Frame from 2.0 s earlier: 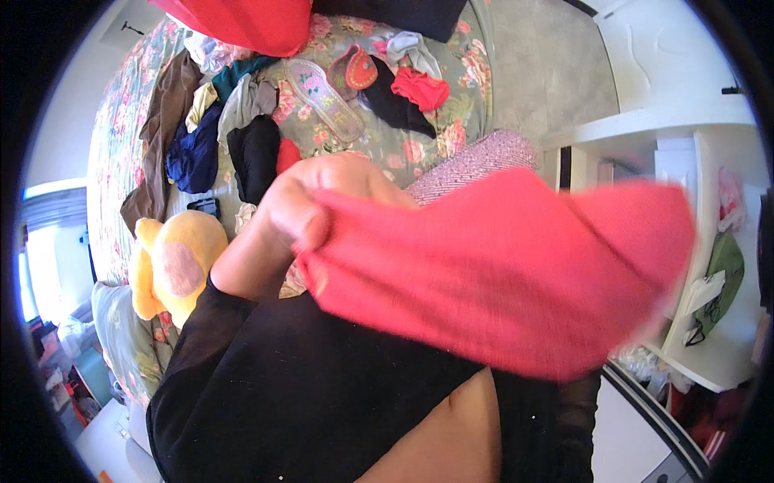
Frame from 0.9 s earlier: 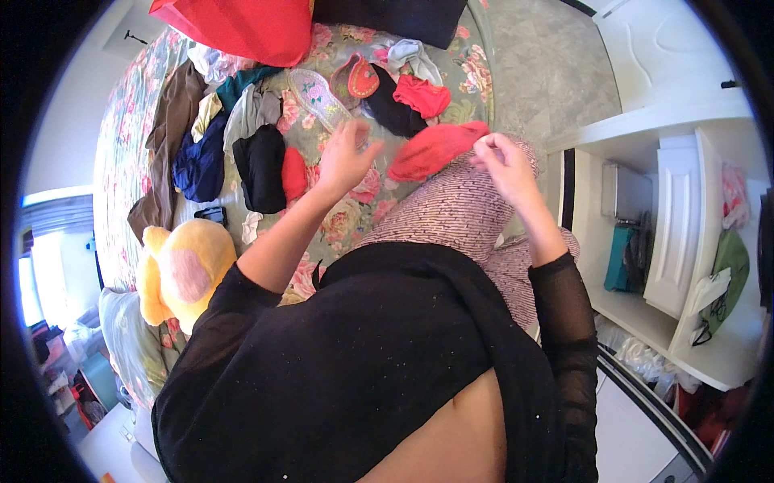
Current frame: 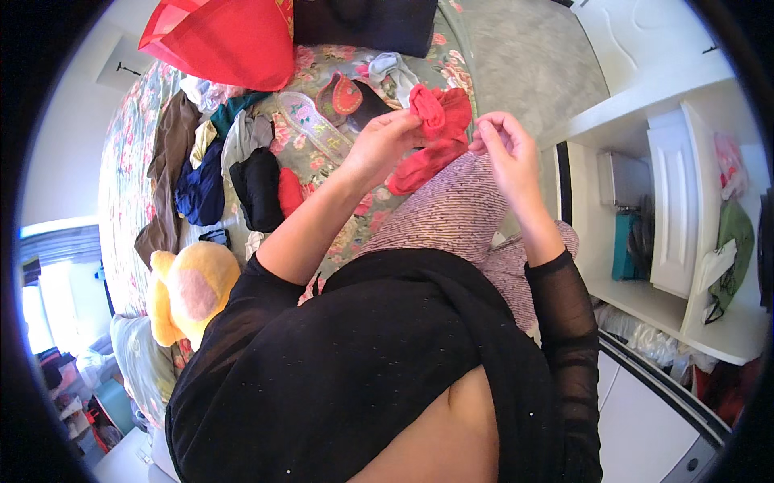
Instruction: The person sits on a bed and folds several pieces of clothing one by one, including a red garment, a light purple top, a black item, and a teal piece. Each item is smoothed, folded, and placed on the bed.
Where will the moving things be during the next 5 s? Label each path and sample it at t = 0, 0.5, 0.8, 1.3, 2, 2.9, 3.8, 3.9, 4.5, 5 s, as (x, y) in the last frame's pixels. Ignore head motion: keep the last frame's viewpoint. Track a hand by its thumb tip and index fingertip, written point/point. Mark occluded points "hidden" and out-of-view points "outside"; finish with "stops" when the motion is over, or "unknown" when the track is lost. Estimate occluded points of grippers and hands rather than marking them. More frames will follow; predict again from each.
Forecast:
red sock: (423, 165) (423, 165) (423, 165) (423, 165) (423, 165) (423, 165) (423, 165) (423, 165) (415, 171) (437, 137)
red sock: (440, 112) (480, 127) (472, 146) (465, 141) (467, 147) (440, 145) (444, 146) (445, 145) (420, 159) (439, 127)
left hand: (419, 118)/(435, 118) (431, 130)/(445, 133) (434, 118)/(456, 116) (449, 142)/(458, 132) (417, 129)/(442, 126) (383, 123)/(395, 126) (362, 156)/(356, 162) (360, 159)/(356, 164) (410, 194)/(411, 174) (418, 155)/(420, 130)
right hand: (478, 125)/(473, 123) (509, 138)/(512, 139) (495, 144)/(490, 138) (459, 167)/(477, 144) (525, 135)/(522, 131) (493, 151)/(490, 139) (538, 144)/(537, 145) (542, 140)/(543, 141) (441, 165)/(437, 133) (441, 138)/(435, 121)

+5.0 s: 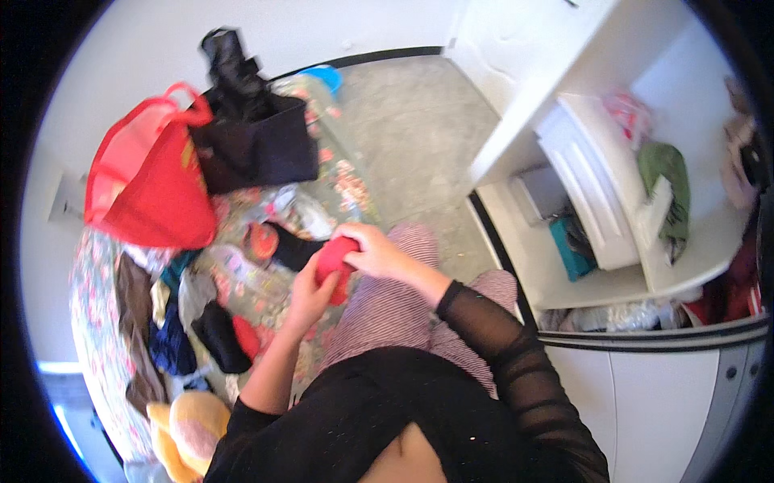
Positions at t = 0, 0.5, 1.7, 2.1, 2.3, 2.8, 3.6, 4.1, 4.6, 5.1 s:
red sock: (337, 264) (390, 247) (609, 120) stops
red sock: (337, 254) (383, 231) (605, 114) stops
teal sock: (177, 268) (177, 268) (184, 263) (147, 291) (189, 300) (263, 319) (314, 343) (299, 322) (317, 292) (322, 301)
teal sock: (172, 277) (172, 277) (179, 269) (119, 283) (179, 299) (241, 300) (330, 289) (324, 259) (334, 268) (371, 234)
white sock with blue pattern: (141, 258) (141, 258) (141, 258) (126, 272) (153, 268) (295, 250) (283, 248) stops
left hand: (337, 275)/(331, 252) (371, 258)/(375, 241) (180, 273)/(173, 267) (124, 292)/(128, 285) (160, 285)/(169, 268) (239, 283)/(253, 281) (332, 298)/(331, 295) (285, 275)/(296, 276) (320, 276)/(316, 249) (332, 296)/(339, 286)
right hand: (349, 254)/(339, 241) (388, 243)/(397, 206) (318, 276)/(311, 272) (313, 282)/(306, 280) (302, 281)/(292, 271) (297, 264)/(295, 249) (339, 246)/(326, 247) (341, 253)/(331, 249) (345, 267)/(338, 259) (372, 230)/(379, 232)

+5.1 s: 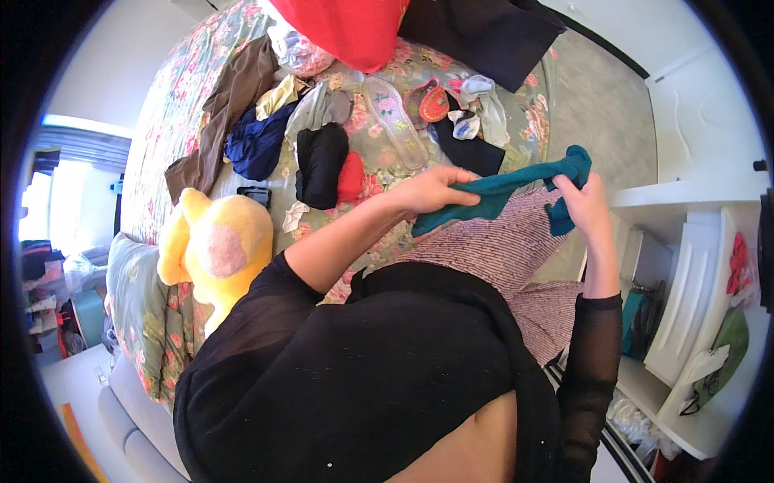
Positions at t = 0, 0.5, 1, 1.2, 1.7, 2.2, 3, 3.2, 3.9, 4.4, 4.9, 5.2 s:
teal sock: (478, 199) (446, 182) (452, 190) (465, 201) (524, 180) (537, 167) (542, 174) (527, 166) (537, 136) (525, 178) (534, 205) (540, 189)
teal sock: (571, 181) (575, 168) (529, 149) (485, 177) (548, 160) (557, 159) (556, 152) (550, 159) (542, 126) (535, 170) (546, 190) (550, 179)
left hand: (476, 201)/(484, 197) (455, 158)/(462, 175) (461, 168)/(469, 173) (466, 160)/(483, 170) (495, 147)/(501, 137) (518, 166)/(517, 162) (549, 173)/(551, 146) (542, 144)/(533, 146) (533, 171)/(537, 156) (524, 128)/(540, 131) (537, 197)/(543, 196) (539, 178)/(545, 175)
right hand: (555, 176)/(556, 183) (578, 149)/(565, 156) (533, 158)/(529, 147) (488, 200)/(489, 167) (576, 155)/(560, 145) (618, 151)/(597, 131) (602, 143)/(570, 124) (592, 148)/(559, 134) (570, 138)/(547, 117) (553, 151)/(555, 128) (575, 147)/(585, 138) (567, 150)/(575, 139)

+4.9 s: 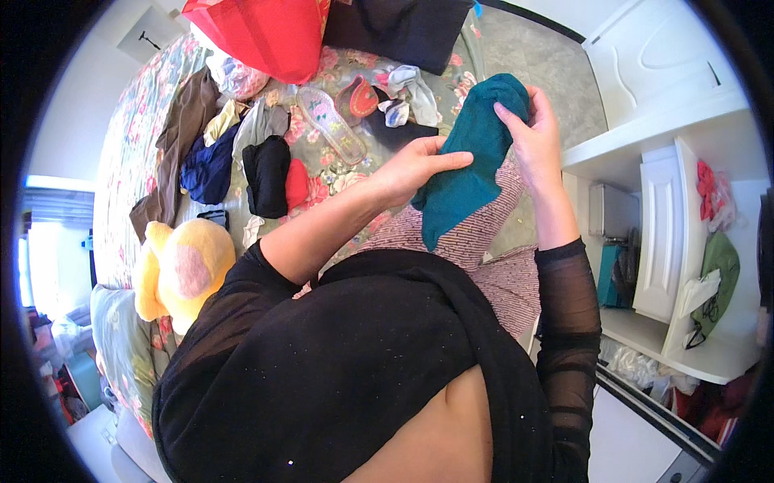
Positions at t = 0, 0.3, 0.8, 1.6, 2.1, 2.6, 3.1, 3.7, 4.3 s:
teal sock: (468, 167) (470, 150) (482, 140) (467, 144) (455, 167) (435, 179) (442, 173) (432, 179) (457, 142)
teal sock: (476, 150) (478, 139) (491, 129) (476, 132) (469, 157) (445, 170) (461, 173) (462, 167) (504, 129)
left hand: (468, 157)/(477, 157) (466, 139)/(474, 137) (471, 148)/(465, 121) (467, 121)/(459, 109) (469, 146)/(471, 155) (456, 138)/(466, 137) (461, 161)/(468, 162) (445, 149)/(465, 153) (452, 139)/(449, 127)
right hand: (496, 103)/(505, 93) (486, 107)/(493, 95) (513, 91)/(516, 86) (490, 114)/(492, 100) (492, 120)/(490, 101) (478, 145)/(467, 116) (486, 136)/(479, 116) (484, 134)/(478, 111) (551, 104)/(526, 84)

